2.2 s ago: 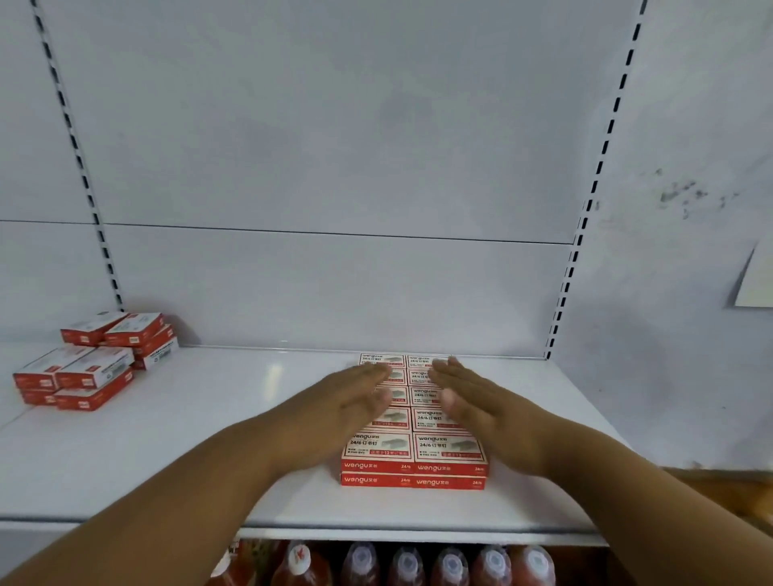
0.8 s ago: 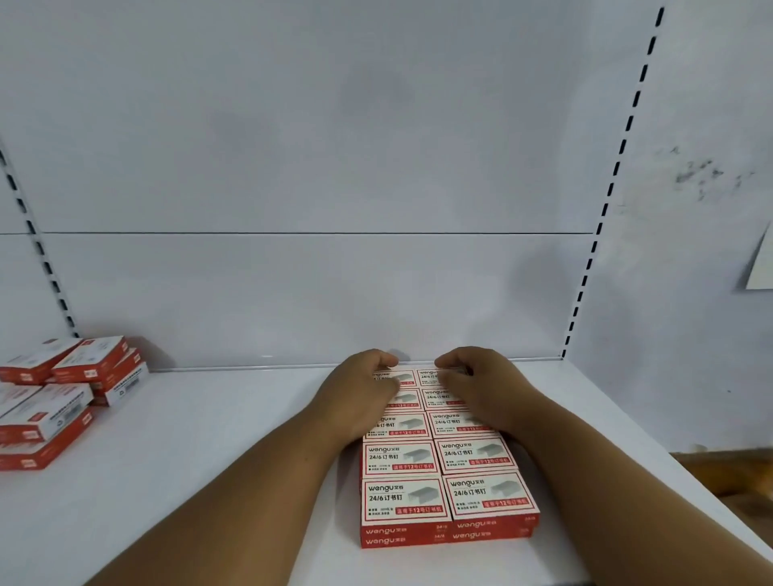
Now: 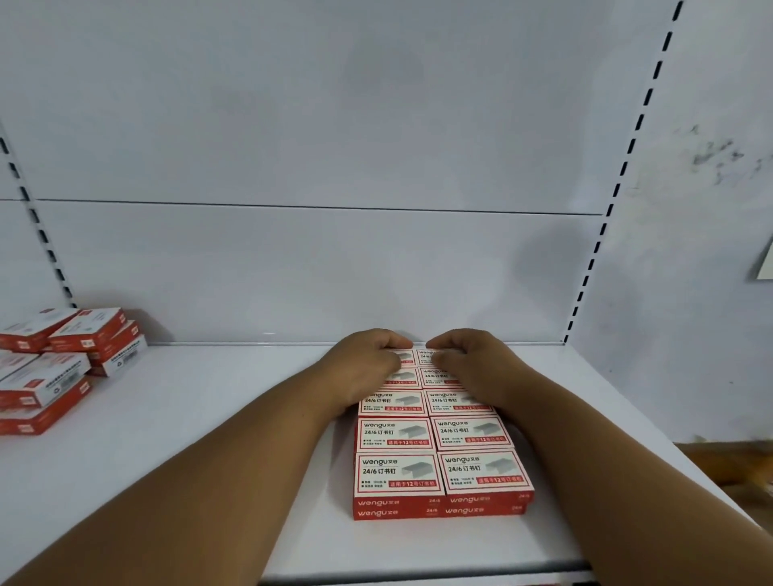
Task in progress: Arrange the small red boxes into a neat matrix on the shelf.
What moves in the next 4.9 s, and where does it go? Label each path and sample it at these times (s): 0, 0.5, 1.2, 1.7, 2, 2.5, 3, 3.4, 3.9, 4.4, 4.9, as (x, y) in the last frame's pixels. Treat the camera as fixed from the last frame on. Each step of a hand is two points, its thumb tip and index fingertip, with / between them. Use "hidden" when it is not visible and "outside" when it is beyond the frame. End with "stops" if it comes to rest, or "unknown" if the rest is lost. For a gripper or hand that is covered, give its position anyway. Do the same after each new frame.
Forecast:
left hand: (397, 358)/(415, 345) (421, 353)/(426, 345) (388, 322)/(402, 324) (402, 340)/(416, 339) (408, 350)/(421, 344) (391, 335)/(408, 323) (376, 356)/(349, 377) (379, 359)/(361, 385) (381, 356)/(360, 390) (390, 378)/(359, 419) (381, 385)/(356, 421)
right hand: (432, 352)/(424, 345) (435, 354)/(425, 349) (456, 307)/(431, 325) (435, 336)/(420, 337) (433, 349)/(419, 348) (447, 332)/(440, 331) (459, 354)/(479, 394) (458, 351)/(472, 380) (457, 352)/(475, 385) (461, 370)/(487, 411) (467, 384)/(491, 422)

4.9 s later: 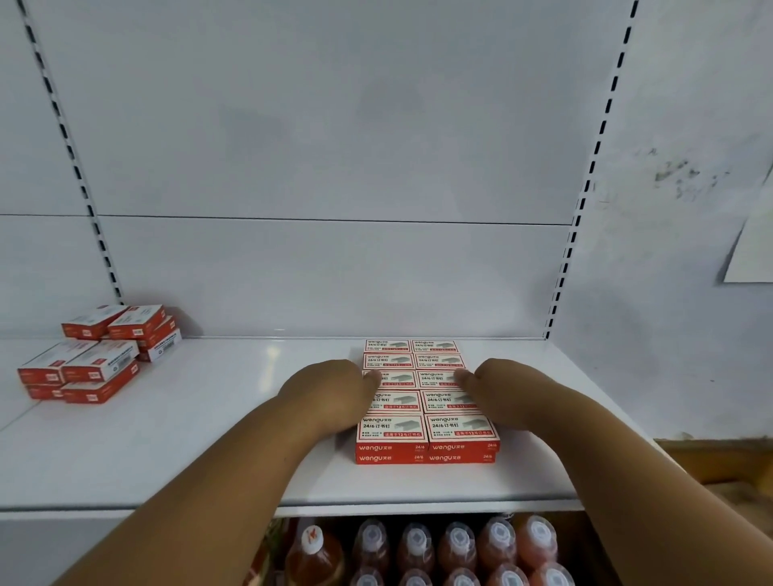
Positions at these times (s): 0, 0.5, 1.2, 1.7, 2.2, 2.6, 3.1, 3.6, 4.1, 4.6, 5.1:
left hand: (380, 366)/(359, 398) (372, 367)/(350, 414) (413, 452)/(408, 384) (409, 445)/(407, 401) (378, 443)/(395, 416) (381, 444)/(394, 412) (392, 448)/(377, 421) (395, 450)/(373, 422) (393, 446)/(384, 414) (404, 413)/(404, 365) (400, 399)/(406, 359)
right hand: (453, 366)/(474, 400) (463, 376)/(483, 423) (449, 453)/(441, 394) (445, 450)/(441, 415) (479, 451)/(471, 424) (476, 449)/(474, 427) (461, 450)/(501, 455) (460, 455)/(492, 441) (453, 446)/(450, 405) (446, 399)/(441, 357) (445, 399)/(437, 361)

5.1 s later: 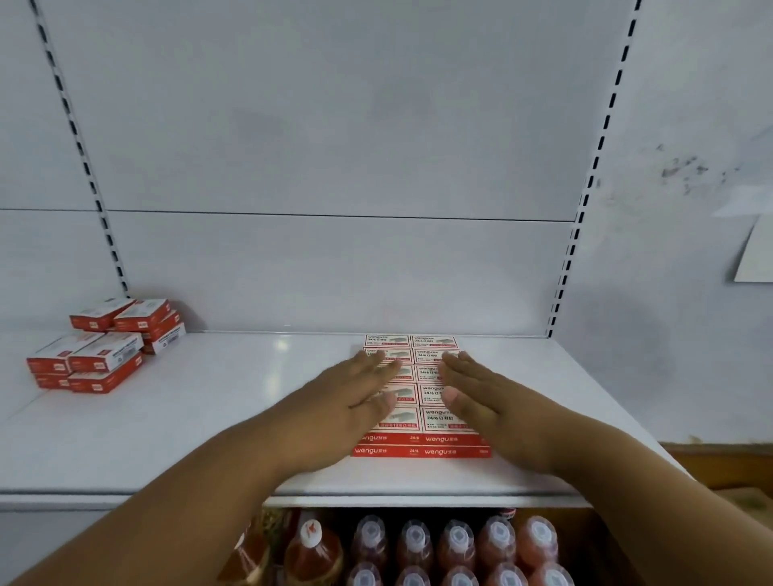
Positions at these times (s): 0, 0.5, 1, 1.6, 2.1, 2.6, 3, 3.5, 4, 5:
left hand: (396, 393)/(404, 354) (400, 369)/(400, 336) (407, 347)/(403, 314) (389, 336)/(395, 335) (387, 336)/(397, 335) (375, 335)/(384, 332) (375, 333)/(383, 332) (372, 332)/(358, 359) (372, 335)/(361, 362) (382, 347)/(366, 376)
right hand: (441, 392)/(435, 356) (421, 373)/(427, 337) (421, 348)/(427, 336) (429, 334)/(425, 341) (429, 335)/(424, 340) (445, 329)/(445, 341) (443, 332)/(442, 342) (449, 335)/(465, 365) (446, 335)/(464, 364) (449, 345)/(467, 377)

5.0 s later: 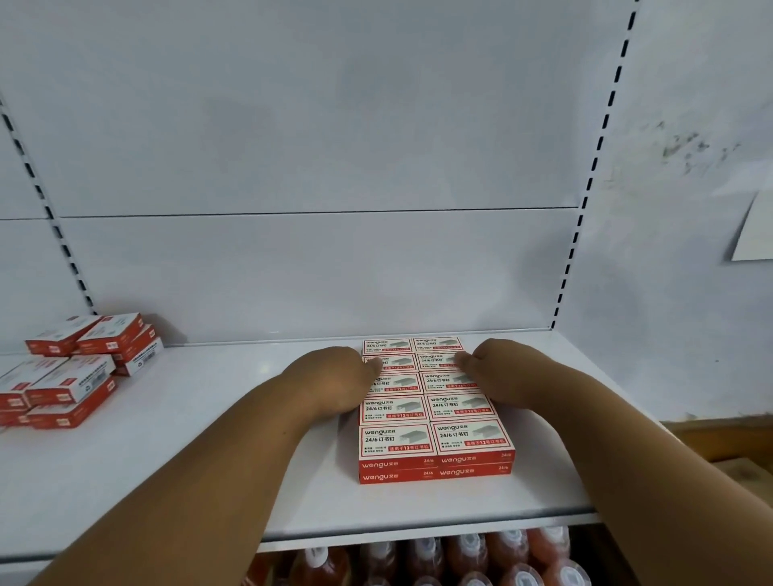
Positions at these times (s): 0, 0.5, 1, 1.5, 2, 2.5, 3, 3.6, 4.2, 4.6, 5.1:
left hand: (382, 354)/(365, 385) (379, 360)/(364, 388) (377, 361)/(361, 392) (380, 360)/(364, 389) (379, 365)/(362, 397) (379, 373)/(362, 406) (377, 370)/(360, 406) (375, 377)/(352, 421) (379, 402)/(360, 452) (419, 474)/(424, 427) (417, 468)/(424, 421)
right hand: (453, 347)/(473, 378) (457, 355)/(475, 383) (452, 347)/(475, 357) (430, 374)/(427, 358) (464, 367)/(486, 403) (462, 368)/(487, 406) (463, 364)/(485, 403) (470, 368)/(492, 414) (477, 392)/(511, 442) (455, 463)/(436, 404) (449, 450)/(439, 402)

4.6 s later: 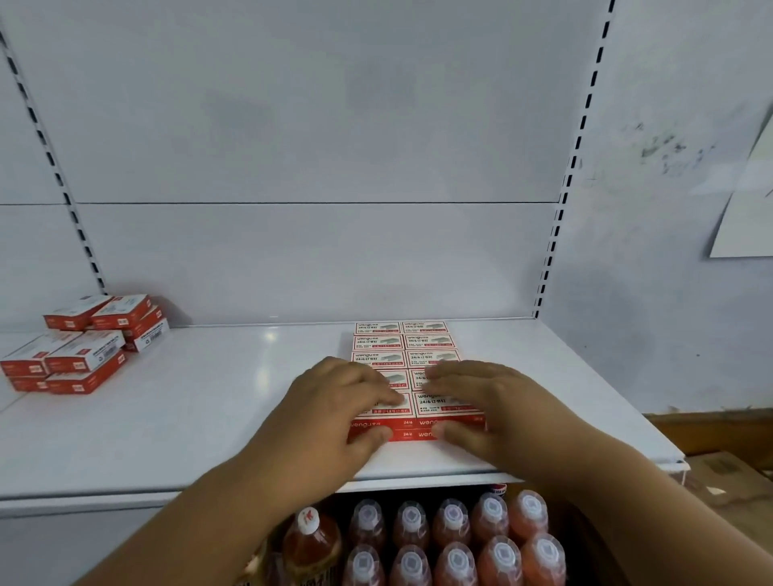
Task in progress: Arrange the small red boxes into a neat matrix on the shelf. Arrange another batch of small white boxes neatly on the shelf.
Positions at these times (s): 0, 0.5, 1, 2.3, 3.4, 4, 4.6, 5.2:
small white and red box: (79, 309) (79, 309) (79, 309) (35, 293) (138, 424) (135, 427) (124, 427) hidden
small white and red box: (122, 311) (122, 311) (122, 311) (118, 280) (193, 422) (188, 426) (162, 426) (164, 424)
left hand: (398, 433)/(405, 394) (398, 429)/(405, 389) (231, 407)/(240, 371) (26, 289)/(16, 262) (120, 428)/(139, 386) (116, 439)/(138, 392) (99, 427)/(116, 378) (29, 343)/(49, 355)
right hand: (431, 425)/(417, 375) (426, 413)/(420, 373) (259, 358)/(268, 328) (116, 300)/(121, 277) (194, 401)/(232, 407) (178, 435)/(177, 410) (156, 414)/(162, 390) (55, 350)/(94, 354)

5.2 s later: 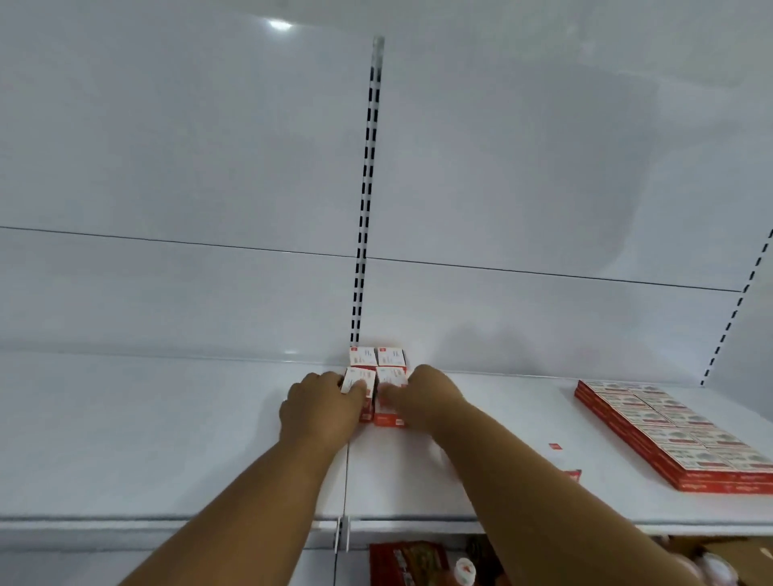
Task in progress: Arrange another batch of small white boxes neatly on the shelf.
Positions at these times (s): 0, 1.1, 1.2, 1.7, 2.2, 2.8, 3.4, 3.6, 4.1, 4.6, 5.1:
small white and red box: (359, 384) (454, 390) (458, 383) (472, 424) (486, 432) (488, 433) (484, 431) (485, 430) (470, 443) stops
small white and red box: (391, 383) (528, 385) (536, 392) (516, 427) (520, 433) (515, 435) (529, 433) (531, 433) hidden hidden hidden
small white and red box: (364, 412) (364, 412) (364, 412) (364, 412) (364, 412) (364, 412) (364, 412) (364, 412) (361, 396) (367, 396) (374, 390)
small white and red box: (388, 416) (388, 416) (388, 416) (388, 416) (388, 416) (388, 416) (388, 416) (388, 416) (392, 403) (400, 395) (417, 391)
left hand: (360, 378)/(349, 388) (443, 378)/(437, 356) (447, 378)/(450, 357) (482, 408)/(465, 388) (536, 478)/(501, 417) (534, 476)/(505, 408) (510, 472)/(509, 444) (513, 467)/(509, 434) (381, 408)/(339, 396) (355, 402)/(350, 387) (376, 399)/(378, 376)
right hand: (383, 385)/(397, 391) (531, 382)/(533, 366) (542, 382)/(546, 376) (518, 414)/(510, 403) (531, 431)/(516, 432) (533, 436)/(517, 432) (541, 466)/(523, 437) (535, 459)/(522, 435) (395, 424)/(394, 394) (391, 422)/(399, 374) (400, 417)/(407, 381)

